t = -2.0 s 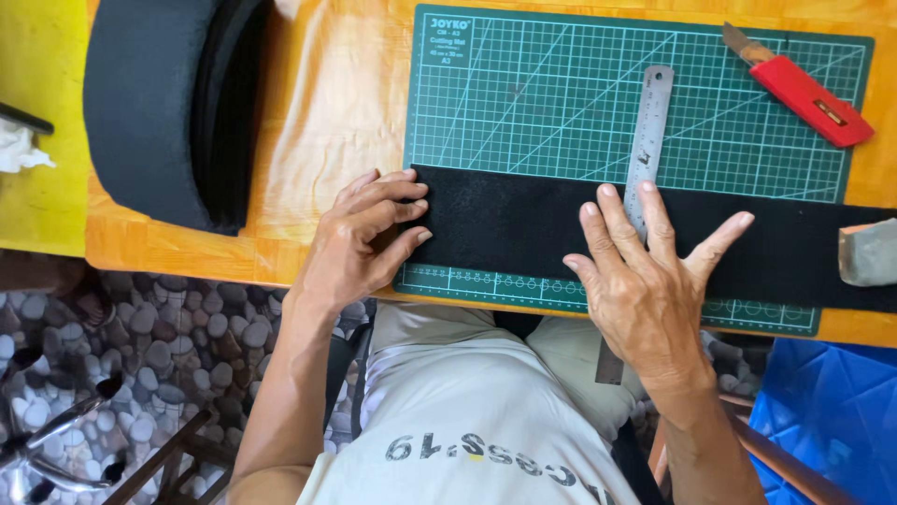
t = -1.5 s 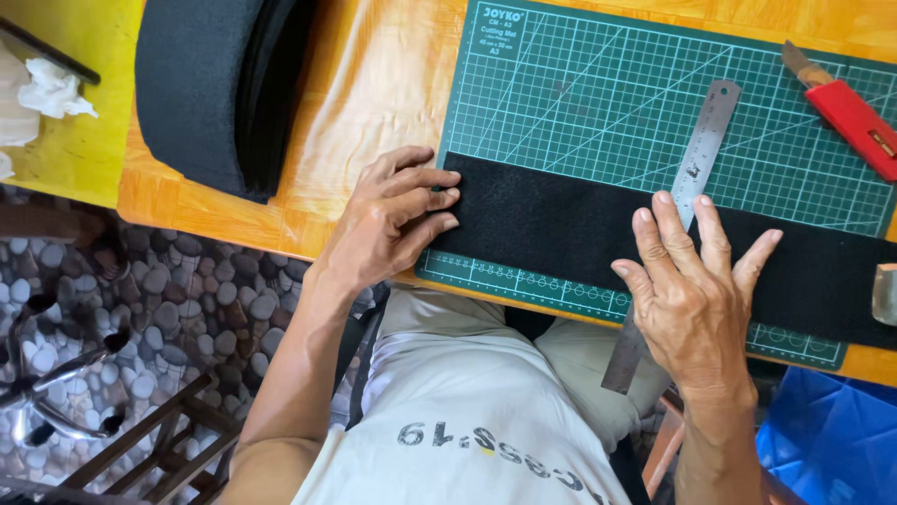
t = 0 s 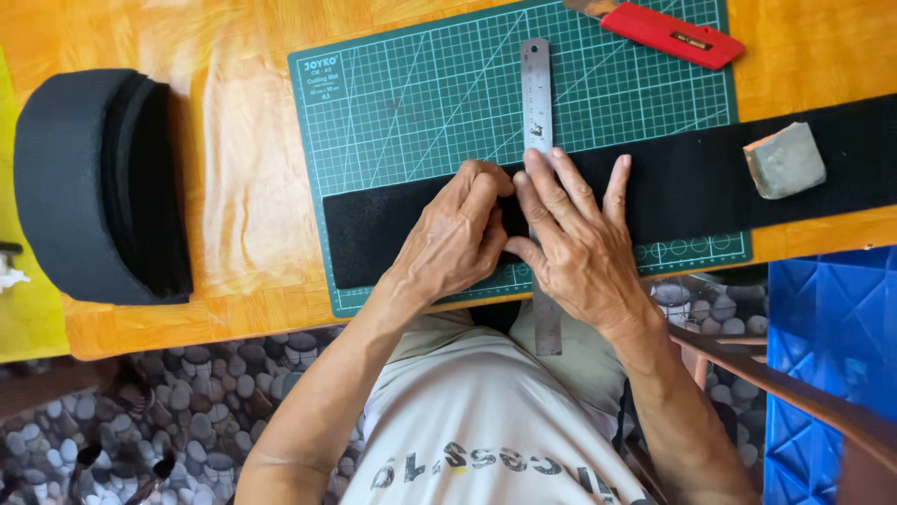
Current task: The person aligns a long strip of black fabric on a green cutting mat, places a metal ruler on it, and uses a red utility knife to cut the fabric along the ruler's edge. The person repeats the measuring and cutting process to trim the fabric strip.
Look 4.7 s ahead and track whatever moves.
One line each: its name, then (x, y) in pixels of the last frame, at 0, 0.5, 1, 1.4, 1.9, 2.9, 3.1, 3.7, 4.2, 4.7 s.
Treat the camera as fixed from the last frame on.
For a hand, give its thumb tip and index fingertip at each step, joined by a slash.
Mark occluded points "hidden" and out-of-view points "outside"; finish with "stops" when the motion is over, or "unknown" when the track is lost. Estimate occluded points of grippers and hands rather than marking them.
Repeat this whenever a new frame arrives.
left hand: (485, 214)/(507, 190) (506, 217)/(514, 194) (536, 229)/(533, 186) (536, 230)/(535, 184) (541, 231)/(539, 182) (552, 228)/(545, 169) stops
right hand: (504, 243)/(516, 176) (534, 322)/(546, 294) (561, 292)/(586, 260) (561, 212)/(555, 183) (537, 245)/(559, 185) (531, 270)/(554, 190) (535, 265)/(555, 192) (536, 262)/(555, 189) (537, 264)/(556, 191) (574, 233)/(564, 203)

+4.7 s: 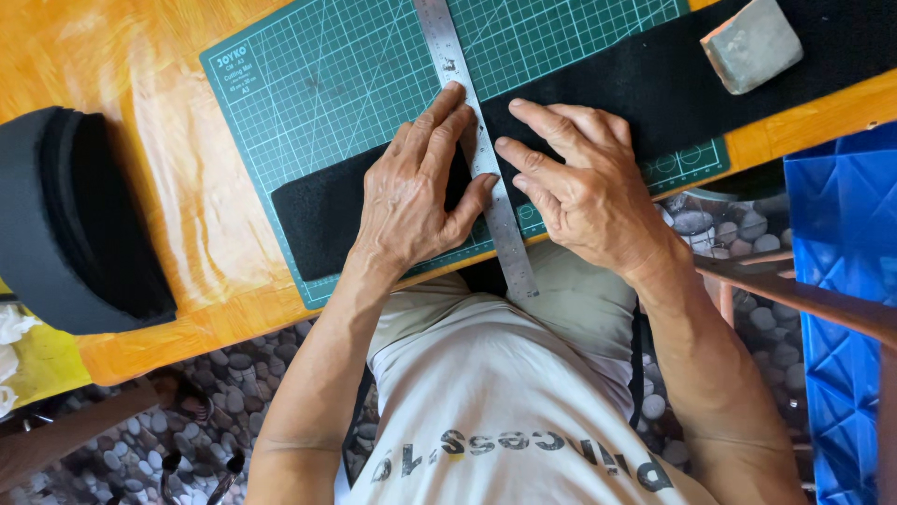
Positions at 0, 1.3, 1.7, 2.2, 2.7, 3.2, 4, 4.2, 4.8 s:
right hand: (518, 176)/(498, 145) (507, 286)/(499, 143) stops

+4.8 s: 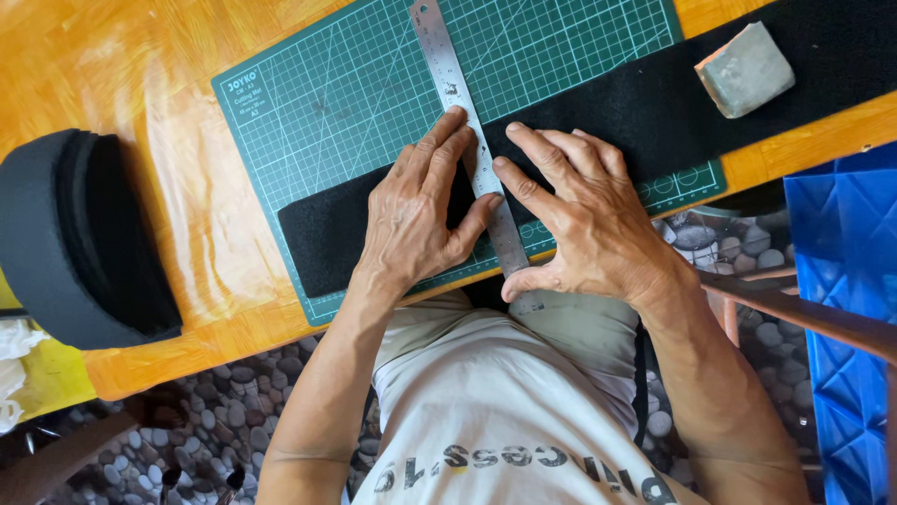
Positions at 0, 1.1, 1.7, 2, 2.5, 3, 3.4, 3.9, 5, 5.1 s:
left hand: (494, 195)/(468, 129) (496, 197)/(469, 129) (494, 197)/(468, 131) (493, 196)/(467, 130) (493, 196)/(469, 129) (499, 206)/(470, 130) (500, 209)/(471, 134) (500, 206)/(463, 106) (501, 242)/(467, 151) (501, 244)/(469, 152)

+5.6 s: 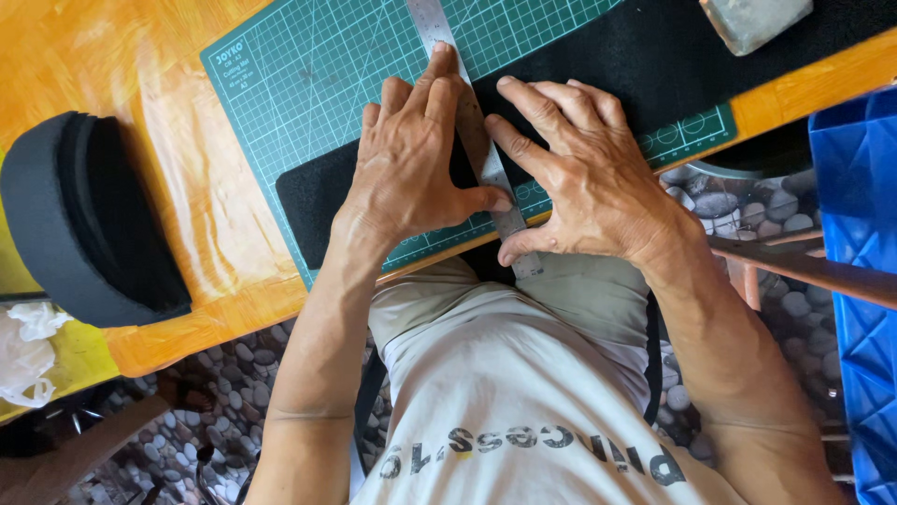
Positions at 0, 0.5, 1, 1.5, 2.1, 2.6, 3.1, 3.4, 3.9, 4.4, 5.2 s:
red utility knife: hidden hidden hidden hidden outside outside outside outside (845, 0) (853, 7) (721, 134)
right hand: (509, 266)/(496, 123) (508, 267)/(494, 123) (505, 266)/(494, 122) (504, 266)/(494, 124) (497, 129)/(515, 24) unknown

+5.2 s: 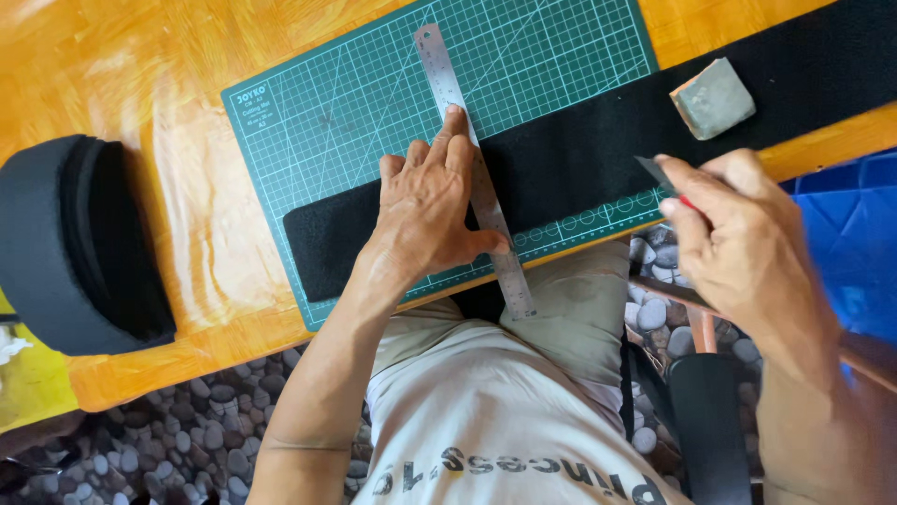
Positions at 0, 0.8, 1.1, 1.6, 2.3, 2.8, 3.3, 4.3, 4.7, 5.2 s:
red utility knife: (690, 205) (582, 220) (530, 212) (509, 198) (505, 199) (502, 206) (501, 218) (514, 256) (520, 275) (527, 290)
left hand: (501, 258)/(461, 163) (500, 258)/(458, 142) (496, 258)/(461, 160) (495, 253)/(462, 158) (488, 250)/(461, 164) (484, 248)/(466, 172) (486, 251)/(462, 167) (494, 250)/(465, 168) (496, 253)/(463, 163) (499, 255)/(462, 143)
right hand: (680, 201)/(665, 160) (576, 216)/(585, 147) (528, 232)/(527, 166) (506, 222)/(507, 159) (501, 226)/(501, 161) (501, 234)/(491, 165) (499, 240)/(495, 179) (522, 285)/(509, 218) (526, 304)/(516, 235) (535, 320)/(522, 250)

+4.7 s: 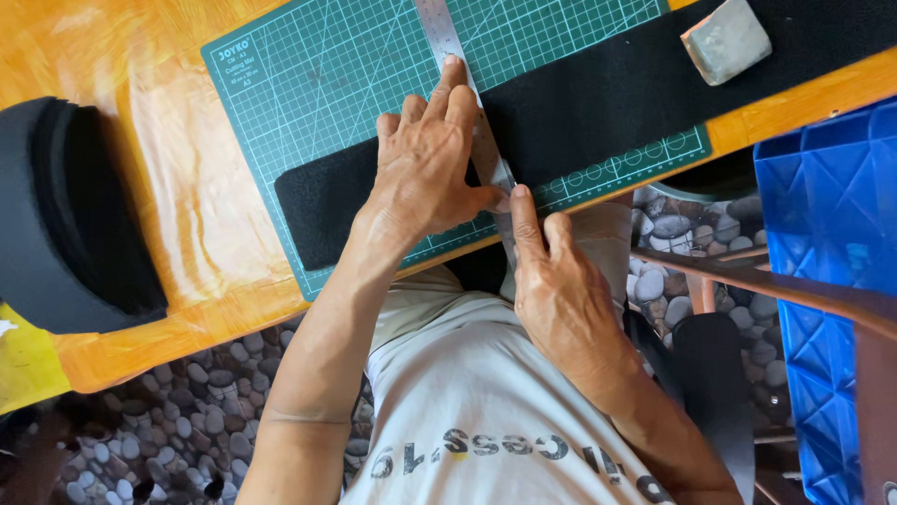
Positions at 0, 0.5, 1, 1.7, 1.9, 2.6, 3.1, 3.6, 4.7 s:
red utility knife: (528, 229) (535, 244) (538, 252) (542, 258) (541, 261) (580, 182) (549, 135) (545, 135) (526, 63)
left hand: (500, 211)/(465, 114) (503, 214)/(463, 92) (503, 214)/(463, 107) (504, 214)/(464, 106) (505, 214)/(464, 108) (501, 214)/(461, 102) (508, 213)/(464, 125) (504, 208)/(465, 118) (503, 208)/(461, 116)
right hand: (533, 262)/(522, 189) (542, 278)/(528, 205) (544, 286)/(532, 216) (546, 290)/(535, 222) (544, 295)/(535, 224) (527, 215)/(588, 159) (501, 183)/(558, 108) (500, 182)/(557, 108) (504, 76)/outside

